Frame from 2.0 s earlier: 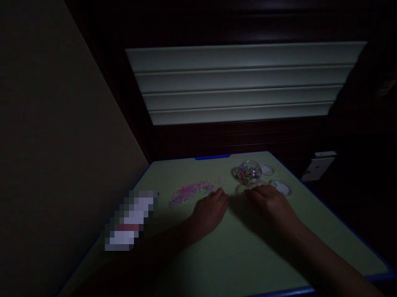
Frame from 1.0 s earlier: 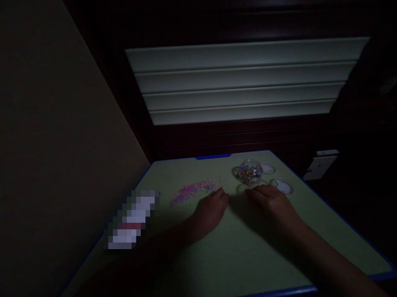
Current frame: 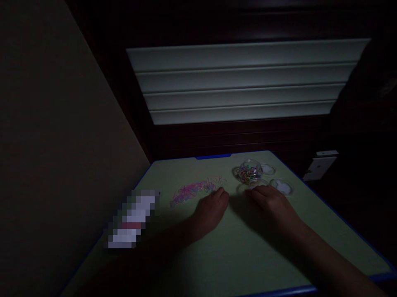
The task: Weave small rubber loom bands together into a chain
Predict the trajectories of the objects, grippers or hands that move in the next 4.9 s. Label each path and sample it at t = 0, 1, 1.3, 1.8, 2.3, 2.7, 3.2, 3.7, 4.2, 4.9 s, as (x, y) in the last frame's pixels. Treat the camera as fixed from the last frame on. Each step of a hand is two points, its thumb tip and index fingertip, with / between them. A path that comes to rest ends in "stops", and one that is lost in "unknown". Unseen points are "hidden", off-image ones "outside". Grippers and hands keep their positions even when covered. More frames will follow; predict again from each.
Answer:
small rubber loom band chain: hidden (234, 196) (235, 196) (237, 197) (238, 198) (238, 198) (240, 199) (241, 198) (248, 191) (262, 184)
left hand: (227, 200)/(227, 201) (228, 200)/(230, 201) (229, 200)/(231, 201) (231, 205)/(234, 203) (232, 206)/(234, 204) (232, 206)/(234, 204) (233, 206)/(235, 204) (233, 206)/(235, 206) stops
right hand: (253, 199)/(248, 199) (252, 200)/(248, 201) (251, 200)/(248, 202) (249, 202)/(244, 201) (247, 206)/(241, 202) (247, 205)/(243, 204) (248, 204)/(246, 206) (249, 202)/(250, 207) (254, 195)/(253, 198) (271, 190)/(265, 192)

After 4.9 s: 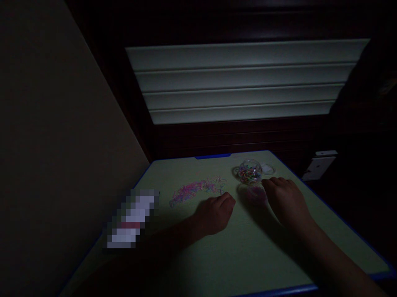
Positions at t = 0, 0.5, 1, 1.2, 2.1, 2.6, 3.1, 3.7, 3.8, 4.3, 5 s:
small rubber loom band chain: (261, 183) (260, 184) (255, 186) (247, 190) hidden hidden hidden hidden hidden hidden hidden
left hand: (231, 206)/(233, 207) (232, 206)/(233, 207) (232, 206)/(233, 207) (231, 206)/(234, 206) (220, 195)/(221, 198) (214, 193)/(215, 196) (221, 197)/(218, 198) (219, 197)/(218, 197) (218, 198)/(219, 197) (215, 198)/(218, 197) (218, 197)/(218, 196)
right hand: (270, 190)/(265, 191) (269, 190)/(265, 191) (258, 193)/(257, 191) (252, 196)/(250, 198) (250, 201)/(246, 202) stops

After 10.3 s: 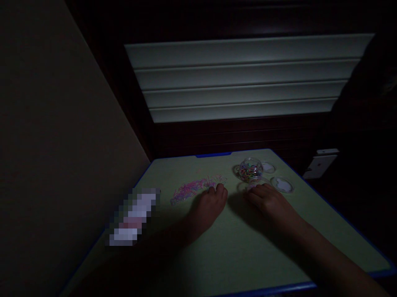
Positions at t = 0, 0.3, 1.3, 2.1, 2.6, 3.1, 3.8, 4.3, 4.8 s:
small rubber loom band chain: hidden hidden hidden (236, 196) (237, 197) (239, 197) (249, 192) (256, 181) (264, 177)
left hand: (216, 198)/(220, 197) (217, 198)/(221, 196) (221, 196)/(225, 193) (227, 202)/(231, 199) (227, 202)/(231, 199) (228, 202)/(231, 200) (226, 202)/(230, 200) (224, 202)/(229, 199) (223, 203)/(228, 200)
right hand: (248, 201)/(246, 201) (248, 200)/(246, 202) (248, 200)/(247, 202) (245, 204)/(243, 205) (247, 204)/(244, 205) (247, 203)/(247, 206) (252, 197)/(249, 198) (260, 188)/(257, 183) (267, 181)/(266, 176)

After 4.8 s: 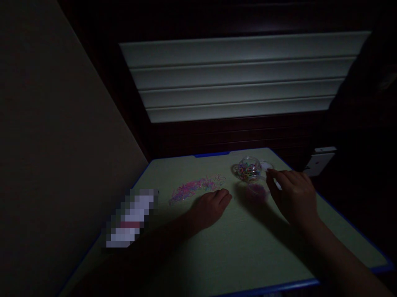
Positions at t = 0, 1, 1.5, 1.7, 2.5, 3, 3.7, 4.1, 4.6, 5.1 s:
small rubber loom band chain: (266, 173) (264, 175) (251, 185) (250, 186) hidden hidden hidden hidden hidden hidden
right hand: (270, 178)/(268, 172) (268, 180)/(265, 173) (256, 191)/(253, 189) (255, 192)/(252, 192) stops

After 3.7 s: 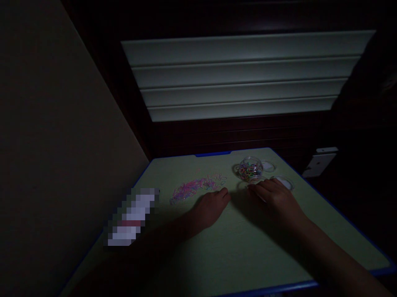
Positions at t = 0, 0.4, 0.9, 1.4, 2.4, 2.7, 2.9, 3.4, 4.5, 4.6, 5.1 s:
small rubber loom band chain: hidden hidden hidden hidden (238, 194) (238, 195) (237, 195) (239, 196) (245, 193) (247, 191) (252, 185)
left hand: (223, 202)/(225, 202) (223, 202)/(225, 202) (224, 201)/(227, 200) (224, 200)/(229, 197) (229, 201)/(232, 199) stops
right hand: (253, 193)/(251, 194) (253, 193)/(250, 193) (253, 193)/(250, 194) (252, 194)/(250, 194) (250, 198)/(247, 198) (247, 202)/(243, 199) (245, 208)/(242, 200) (248, 202)/(246, 203) (251, 198)/(250, 202) (252, 196)/(250, 199) (257, 190)/(255, 189)

